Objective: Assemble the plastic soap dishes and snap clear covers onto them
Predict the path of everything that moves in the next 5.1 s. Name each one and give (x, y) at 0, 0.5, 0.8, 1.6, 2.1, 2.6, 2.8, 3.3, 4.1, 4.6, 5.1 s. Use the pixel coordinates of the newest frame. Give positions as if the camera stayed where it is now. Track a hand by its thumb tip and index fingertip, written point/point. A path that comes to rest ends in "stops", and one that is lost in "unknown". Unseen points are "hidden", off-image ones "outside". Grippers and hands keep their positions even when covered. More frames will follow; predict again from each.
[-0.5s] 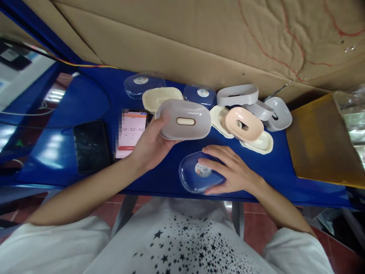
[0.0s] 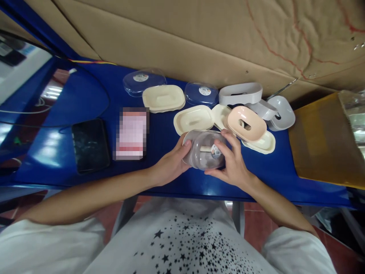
grey slotted soap dish: (204, 151) (200, 141) (166, 99) (193, 120) stops
grey slotted soap dish: (265, 110) (265, 110) (265, 110) (265, 110) (280, 109) (206, 145) (184, 107) (194, 126) (206, 157) (198, 162) (201, 161)
cream oval drip tray: (194, 119) (194, 119) (194, 127) (202, 161) (202, 161) (202, 161) (199, 161) (212, 162) (194, 174) (198, 167) (201, 160)
clear cover with sticker: (206, 149) (200, 138) (166, 96) (193, 117) stops
left hand: (190, 138)/(201, 134) (190, 140)/(191, 122) (154, 94)/(149, 87) (179, 123)/(170, 97) (198, 157)/(208, 141) (182, 124)/(207, 137) (154, 96)/(176, 99) (181, 130)/(196, 126) (193, 169)/(204, 138) (189, 178)/(200, 147) (195, 165)/(203, 144)
right hand: (203, 171)/(216, 140) (211, 167)/(229, 132) (199, 158)/(195, 139) (257, 128)/(248, 121) (299, 113)/(297, 107) (212, 174)/(199, 183) (206, 176)/(200, 171) (210, 184)/(205, 173) (210, 176)/(203, 171) (201, 187)/(196, 167) (210, 175)/(198, 171)

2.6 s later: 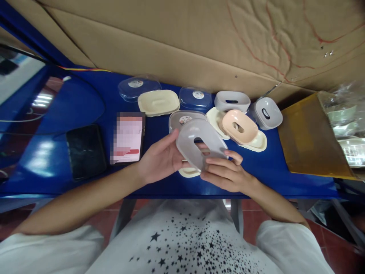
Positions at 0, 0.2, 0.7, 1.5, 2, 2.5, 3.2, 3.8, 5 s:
grey slotted soap dish: (201, 145) (178, 109) (189, 127) (203, 157) (195, 162) (197, 161) (200, 158) (198, 154) (196, 150)
cream oval drip tray: (189, 171) (195, 161) (207, 160) (190, 174) (194, 167) (197, 160) (200, 158) (199, 154) (197, 148)
clear cover with sticker: (196, 98) (196, 98) (196, 98) (196, 98) (196, 98) (196, 98) (196, 98) (195, 93) (195, 148)
left hand: (177, 126)/(202, 137) (150, 101)/(171, 103) (176, 131)/(190, 127) (189, 168)/(199, 139) (186, 179)/(196, 147) (192, 164)/(198, 144) (196, 143)/(200, 149) (190, 136)/(197, 142) (198, 155)/(200, 139)
right hand: (208, 173)/(196, 182) (202, 175)/(197, 171) (206, 182)/(201, 171) (206, 175)/(199, 170) (198, 186)/(193, 168) (206, 174)/(195, 171) (215, 119)/(209, 109) (196, 108)/(194, 84) (202, 168)/(199, 141)

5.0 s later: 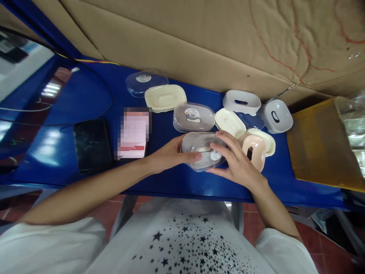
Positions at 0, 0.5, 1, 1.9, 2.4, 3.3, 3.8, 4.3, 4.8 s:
grey slotted soap dish: (203, 151) (195, 156) (195, 156) (199, 143) (199, 135) stops
peach slotted soap dish: (253, 151) (253, 151) (253, 151) (253, 151) (253, 151) (210, 165) (211, 170) (205, 167) (202, 168)
cream oval drip tray: (230, 123) (230, 123) (230, 123) (238, 138) (235, 180) (218, 175) (221, 183) (217, 179) (213, 177)
clear cover with sticker: (204, 150) (195, 155) (196, 155) (201, 141) (200, 133) stops
left hand: (206, 157)/(207, 139) (188, 148)/(191, 139) (196, 165)/(202, 146) (196, 153)/(203, 153) (204, 155)/(212, 152) (206, 152)/(213, 157) (208, 156)/(213, 152) (192, 185)/(200, 152) (191, 183)/(194, 164)
right hand: (207, 169)/(207, 143) (219, 152)/(210, 135) (215, 145)/(208, 129) (232, 146)/(228, 142) (223, 178)/(213, 174) (225, 182)/(208, 174) (218, 191)/(221, 166) (213, 185)/(208, 162) (256, 166)/(259, 150)

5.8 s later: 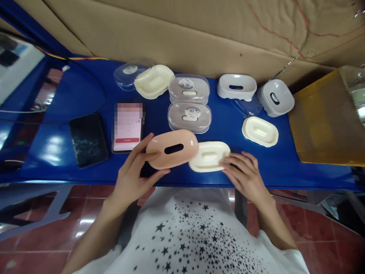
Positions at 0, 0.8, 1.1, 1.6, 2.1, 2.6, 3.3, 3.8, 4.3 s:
peach slotted soap dish: (172, 148) (205, 159) (187, 162) (202, 155) (204, 156) (205, 155) (205, 159) (203, 155) (204, 150)
cream oval drip tray: (209, 156) (204, 158) (204, 156) (202, 154) (203, 155) (205, 155) hidden hidden hidden
cream oval drip tray: (260, 131) (250, 136) (216, 156) (251, 131) (263, 140) stops
clear cover with sticker: (248, 105) (248, 105) (248, 105) (248, 105) (244, 107) (239, 134) (205, 157) (203, 154) (204, 148)
left hand: (167, 167)/(159, 155) (195, 173)/(195, 159) (197, 170)/(195, 147) (190, 166)/(195, 156) (196, 169)/(197, 149) (200, 172)/(199, 138) (204, 175)/(197, 148) (199, 175)/(199, 148) (186, 162)/(201, 156)
right hand: (226, 170)/(220, 165) (253, 157)/(249, 147) (227, 171)/(216, 163) (257, 149)/(253, 141) (238, 115)/(244, 102) (248, 149)/(245, 129) (214, 172)/(205, 164) (210, 172)/(202, 153) (214, 168)/(210, 136)

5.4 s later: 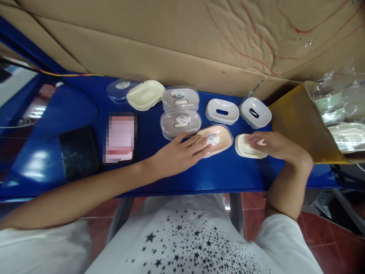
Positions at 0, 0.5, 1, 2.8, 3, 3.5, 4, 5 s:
grey slotted soap dish: (222, 112) (222, 112) (227, 92) (196, 155) (196, 155) (198, 155) (198, 157) (185, 157)
peach slotted soap dish: (214, 141) (223, 123) stops
cream oval drip tray: (250, 146) (222, 153) (194, 158) (196, 155) (196, 155) hidden hidden hidden
clear cover with sticker: (214, 139) (223, 121) stops
clear cover with sticker: (124, 89) (124, 89) (124, 89) (124, 90) (136, 91) (196, 151) (199, 155) (185, 155)
left hand: (199, 154)/(210, 147) (209, 176)/(211, 161) (175, 177)/(184, 172) (139, 104)/(128, 85) (146, 100)/(130, 80) (204, 172)/(201, 145) (186, 174)/(198, 171) (171, 177)/(177, 173)
right hand: (250, 143)/(248, 142) (240, 128)/(229, 127) (235, 104)/(232, 100) (225, 137)/(218, 130) (224, 137)/(218, 130) (210, 169)/(199, 156) (214, 169)/(204, 159) (209, 162)/(189, 162)

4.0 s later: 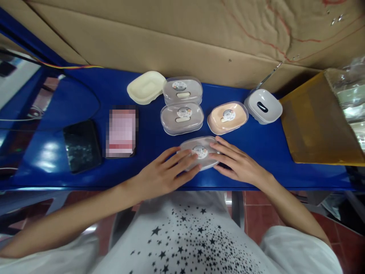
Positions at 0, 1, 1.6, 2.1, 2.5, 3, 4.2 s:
grey slotted soap dish: (182, 119) (182, 119) (182, 119) (182, 119) (186, 118) (205, 108) (205, 108)
grey slotted soap dish: (200, 155) (185, 154) (194, 152) (205, 137) (230, 120) stops
grey slotted soap dish: (264, 107) (264, 107) (264, 107) (264, 107) (270, 100) (263, 136) (198, 151)
cream oval drip tray: (147, 88) (147, 88) (147, 88) (147, 88) (147, 88) (147, 88) (197, 152)
clear cover with sticker: (182, 116) (182, 116) (182, 116) (182, 116) (186, 115) (205, 106) (205, 106)
clear cover with sticker: (200, 152) (184, 152) (193, 150) (205, 135) (231, 118) stops
left hand: (186, 171)/(199, 168) (171, 173)/(176, 170) (182, 168)/(188, 164) (191, 150)/(201, 146) (179, 140)/(187, 127) (175, 114)/(181, 96) (189, 166)/(199, 145)
right hand: (216, 166)/(206, 156) (211, 159)/(189, 159) (211, 163)/(202, 158) (219, 152)/(214, 140) (251, 120)/(258, 99) (264, 152)/(261, 144) (209, 166)/(197, 163)

